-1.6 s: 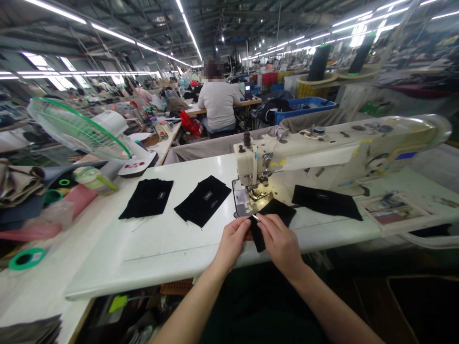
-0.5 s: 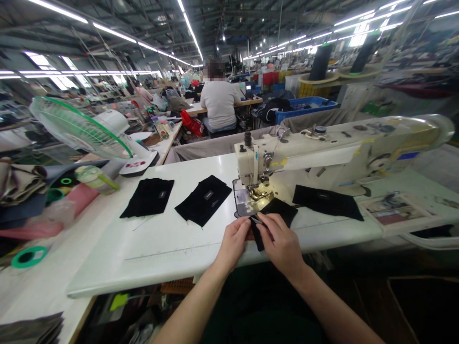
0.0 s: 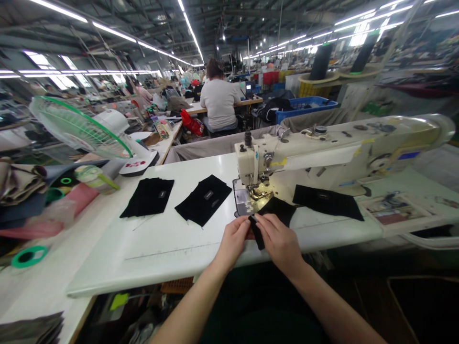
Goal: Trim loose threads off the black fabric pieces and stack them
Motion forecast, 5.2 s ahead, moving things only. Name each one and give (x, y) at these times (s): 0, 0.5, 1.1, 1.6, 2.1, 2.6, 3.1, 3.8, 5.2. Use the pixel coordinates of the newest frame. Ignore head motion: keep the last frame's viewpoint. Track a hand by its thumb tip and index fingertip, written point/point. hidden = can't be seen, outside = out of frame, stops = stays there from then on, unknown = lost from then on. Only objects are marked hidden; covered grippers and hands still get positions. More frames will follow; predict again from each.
black fabric piece: (271, 215) (272, 214) (272, 214) (273, 214) (273, 214) (273, 214) (272, 214) (271, 214) (248, 225)
metal thread snips: (256, 220) (256, 221) (257, 222) (256, 220) (256, 221) (256, 221) (256, 220) (257, 221) (268, 210)
left hand: (255, 219)/(259, 220) (254, 219)/(259, 219) (256, 220)/(261, 223) (255, 219)/(260, 221) (255, 220)/(260, 221) (255, 220)/(259, 220) (255, 221)/(259, 220) (257, 219)/(259, 224) (228, 211)/(225, 201)
right hand: (260, 225)/(253, 214) (260, 226)/(254, 214) (260, 226)/(254, 214) (261, 226)/(254, 216) (261, 226)/(254, 215) (261, 226)/(254, 214) (261, 225)/(255, 214) (262, 225)/(255, 214) (269, 212)/(264, 212)

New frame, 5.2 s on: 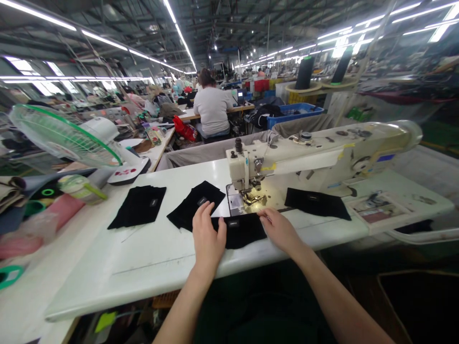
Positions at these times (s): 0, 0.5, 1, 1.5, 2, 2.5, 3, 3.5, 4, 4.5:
black fabric piece: (242, 230) (228, 228) (244, 241) (244, 242) (243, 242) (247, 244) (229, 231) (225, 228) (227, 235) (237, 239)
metal thread snips: (261, 214) (273, 217) (258, 221) (259, 222) (266, 212) (266, 210) (309, 203) (349, 202) (324, 198) (357, 192)
left hand: (221, 217)/(218, 207) (251, 228)/(254, 224) (249, 224)/(246, 228) (245, 223)/(240, 229) (243, 221)/(239, 229) (246, 225)/(241, 232) (217, 216)/(212, 224) (201, 217)/(194, 226) (249, 226)/(251, 216) (255, 224)/(256, 226)
right hand: (262, 216)/(257, 216) (267, 215)/(262, 211) (251, 219)/(247, 221) (250, 218)/(248, 220) (256, 213)/(256, 219) (256, 214)/(257, 221) (297, 199)/(303, 206) (342, 194)/(353, 200) (310, 193)/(318, 205) (337, 188)/(341, 195)

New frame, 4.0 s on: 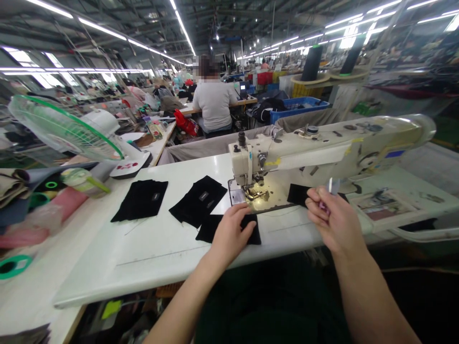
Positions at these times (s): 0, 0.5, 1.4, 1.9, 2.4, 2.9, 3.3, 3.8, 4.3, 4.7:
black fabric piece: (228, 229) (239, 233) (243, 240) (244, 247) (253, 249) (257, 255) (257, 255) (259, 256) (261, 254) (263, 248)
metal thread snips: (329, 194) (364, 188) (271, 221) (265, 218) (270, 222) (268, 225) (267, 225) (269, 224) (281, 218) (297, 217)
left hand: (251, 221)/(253, 211) (256, 219)/(257, 221) (254, 221)/(251, 214) (261, 220)/(260, 221) (257, 214)/(255, 220) (260, 214)/(256, 219) (261, 213)/(257, 220) (261, 215)/(257, 221) (263, 215)/(265, 222) (268, 223)/(262, 224)
right hand: (315, 189)/(323, 201) (342, 184)/(346, 191) (262, 223)/(265, 226) (263, 220)/(256, 211) (264, 222)/(263, 219) (261, 224)/(259, 224) (261, 226)/(258, 225) (262, 224)/(258, 225) (273, 212)/(271, 214) (287, 211)/(281, 209)

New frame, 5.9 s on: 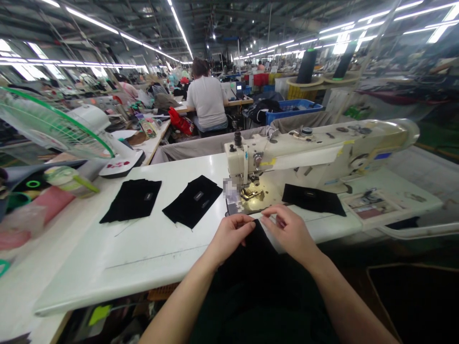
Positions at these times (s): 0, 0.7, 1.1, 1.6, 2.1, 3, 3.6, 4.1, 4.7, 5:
metal thread snips: (272, 219) (264, 221) (262, 223) (271, 220) (284, 211) (262, 220) (261, 221) (270, 208) (258, 220) (258, 220)
left hand: (258, 224)/(257, 227) (256, 224)/(255, 225) (257, 224)/(256, 226) (259, 224)/(254, 226) (255, 225)/(252, 224) (251, 222)/(255, 223) (255, 226)/(260, 229) (252, 218)/(251, 219) stops
right hand: (265, 217)/(264, 218) (261, 224)/(259, 219) (260, 224)/(256, 220) (260, 219)/(258, 215) (271, 208)/(274, 222) (256, 219)/(250, 213) (254, 222)/(252, 224) (268, 210)/(265, 203) (256, 221)/(254, 215) (255, 221)/(252, 217)

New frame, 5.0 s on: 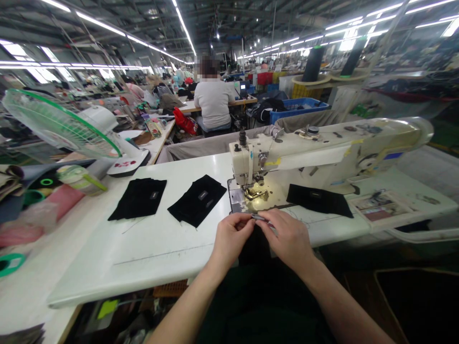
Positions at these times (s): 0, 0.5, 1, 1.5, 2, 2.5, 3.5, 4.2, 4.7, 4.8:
black fabric piece: (255, 250) (253, 248) (253, 242) stops

